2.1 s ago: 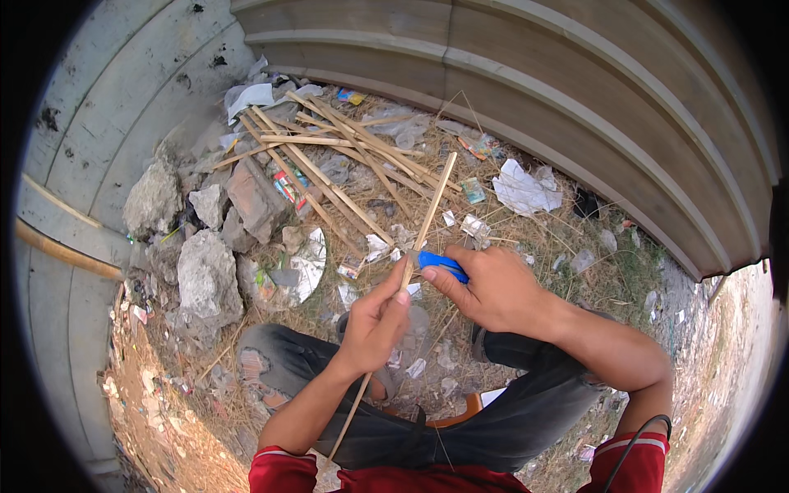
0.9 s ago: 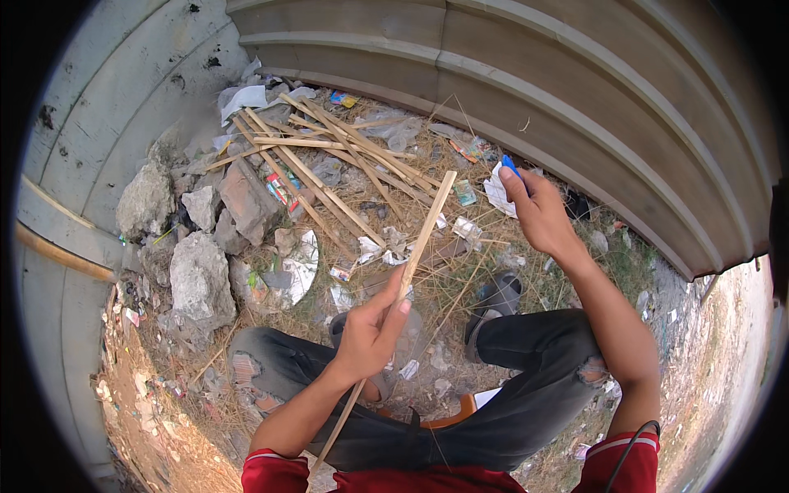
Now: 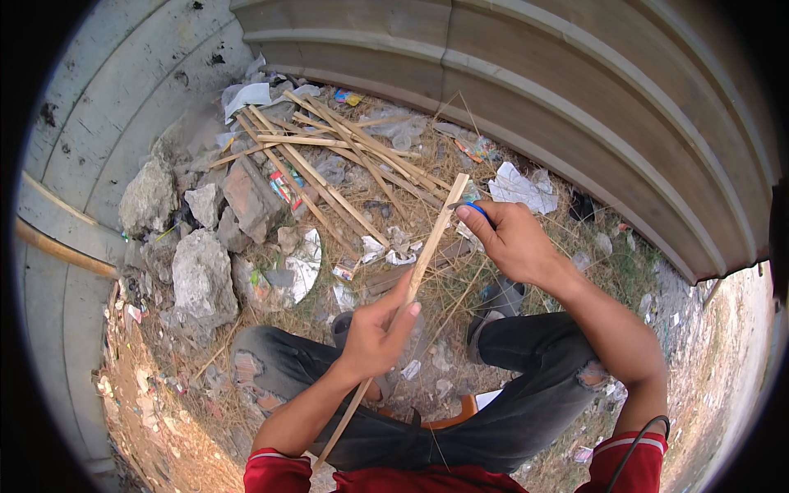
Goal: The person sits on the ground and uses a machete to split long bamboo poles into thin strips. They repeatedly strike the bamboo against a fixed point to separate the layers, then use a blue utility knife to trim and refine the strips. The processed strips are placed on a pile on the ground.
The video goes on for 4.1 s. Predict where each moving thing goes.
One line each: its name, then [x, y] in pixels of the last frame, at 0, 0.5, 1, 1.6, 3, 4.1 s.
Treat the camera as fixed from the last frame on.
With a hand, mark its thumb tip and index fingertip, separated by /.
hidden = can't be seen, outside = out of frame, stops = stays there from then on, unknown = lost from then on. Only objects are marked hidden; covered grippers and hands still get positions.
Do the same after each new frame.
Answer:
long thin bamboo strip: [399, 317] [398, 307] [395, 305] [399, 314] [398, 299] [403, 306]
blue utility knife: [476, 211] [454, 242] [447, 244] [466, 243] [472, 196] [462, 277]
left hand: [416, 311]/[413, 272] [413, 303]/[413, 262] [410, 302]/[410, 261] [418, 304]/[412, 263] [409, 296]/[414, 259] [419, 309]/[423, 264]
right hand: [466, 206]/[477, 220] [442, 225]/[456, 241] [429, 247]/[440, 269] [443, 262]/[452, 256] [451, 207]/[461, 228] [435, 264]/[471, 298]

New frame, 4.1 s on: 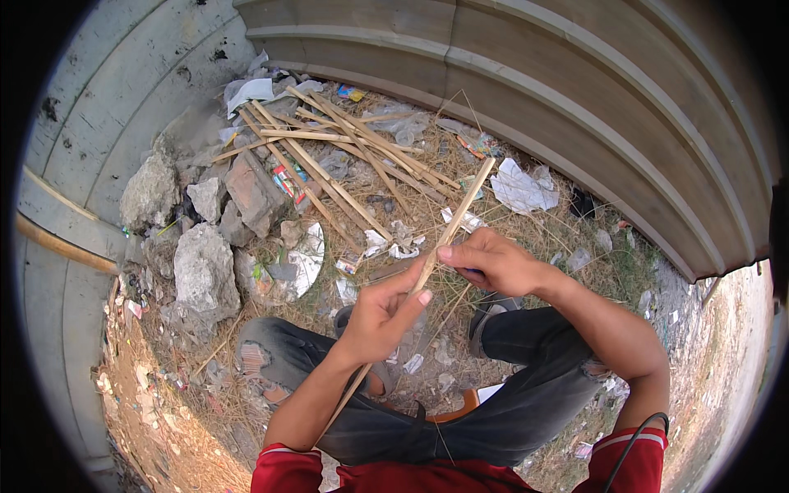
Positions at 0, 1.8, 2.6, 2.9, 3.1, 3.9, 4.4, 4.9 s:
long thin bamboo strip: [411, 296] [385, 276] [403, 290] [402, 291] [404, 292] [400, 285] [402, 288] [406, 299]
blue utility knife: [469, 266] [661, 264] [468, 218] [475, 209] [485, 186] [443, 241] [439, 251] [448, 261]
left hand: [426, 298]/[430, 255] [385, 274]/[408, 243] [419, 291]/[430, 255] [415, 295]/[427, 258] [419, 292]/[431, 256] [412, 300]/[420, 252] [418, 301]/[426, 253] [426, 294]/[423, 252]
right hand: [443, 253]/[477, 288] [732, 267]/[688, 240] [462, 202]/[475, 217] [466, 204]/[479, 220] [470, 195]/[479, 215] [433, 246]/[431, 262] [435, 253]/[448, 273] [441, 271]/[445, 264]

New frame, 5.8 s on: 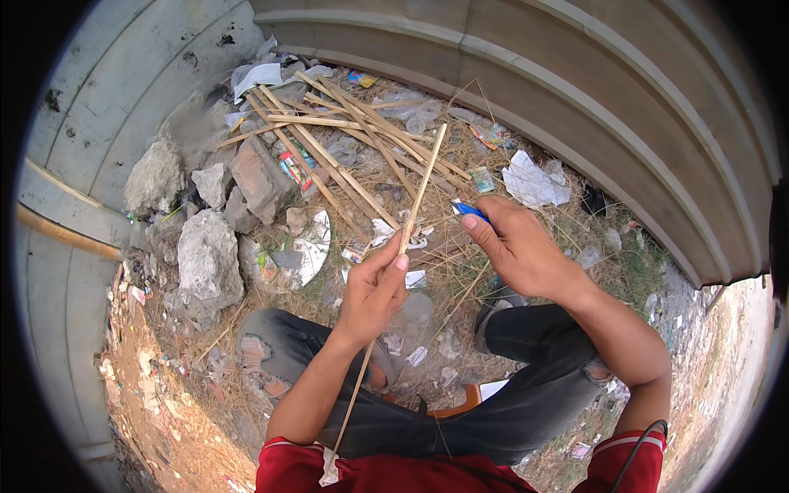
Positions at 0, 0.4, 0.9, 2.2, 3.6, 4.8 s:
long thin bamboo strip: [393, 281] [405, 289] [412, 296] [421, 293] [414, 298] [409, 295]
blue utility knife: [473, 213] [463, 234] [471, 247] [507, 203] [529, 189] [554, 174]
left hand: [402, 259]/[410, 231] [419, 280]/[420, 245] [425, 288]/[426, 254] [424, 296]/[435, 262] [420, 303]/[429, 265] [414, 305]/[419, 267]
right hand: [463, 230]/[482, 233] [451, 247]/[474, 244] [467, 236]/[492, 237] [470, 215]/[487, 219] [495, 192]/[503, 209] [536, 169]/[526, 198]

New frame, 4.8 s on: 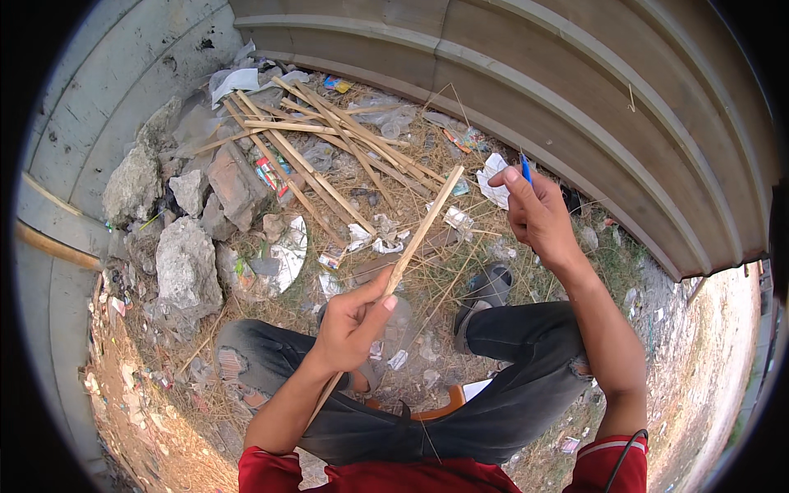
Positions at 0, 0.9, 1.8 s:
long thin bamboo strip: [387, 296] [378, 300] [377, 309]
blue utility knife: [526, 173] [439, 268] [443, 234]
left hand: [392, 305]/[396, 269] [377, 282]/[407, 262] [387, 283]/[413, 263]
right hand: [509, 168]/[500, 196] [421, 282]/[447, 271] [435, 230]/[465, 235]

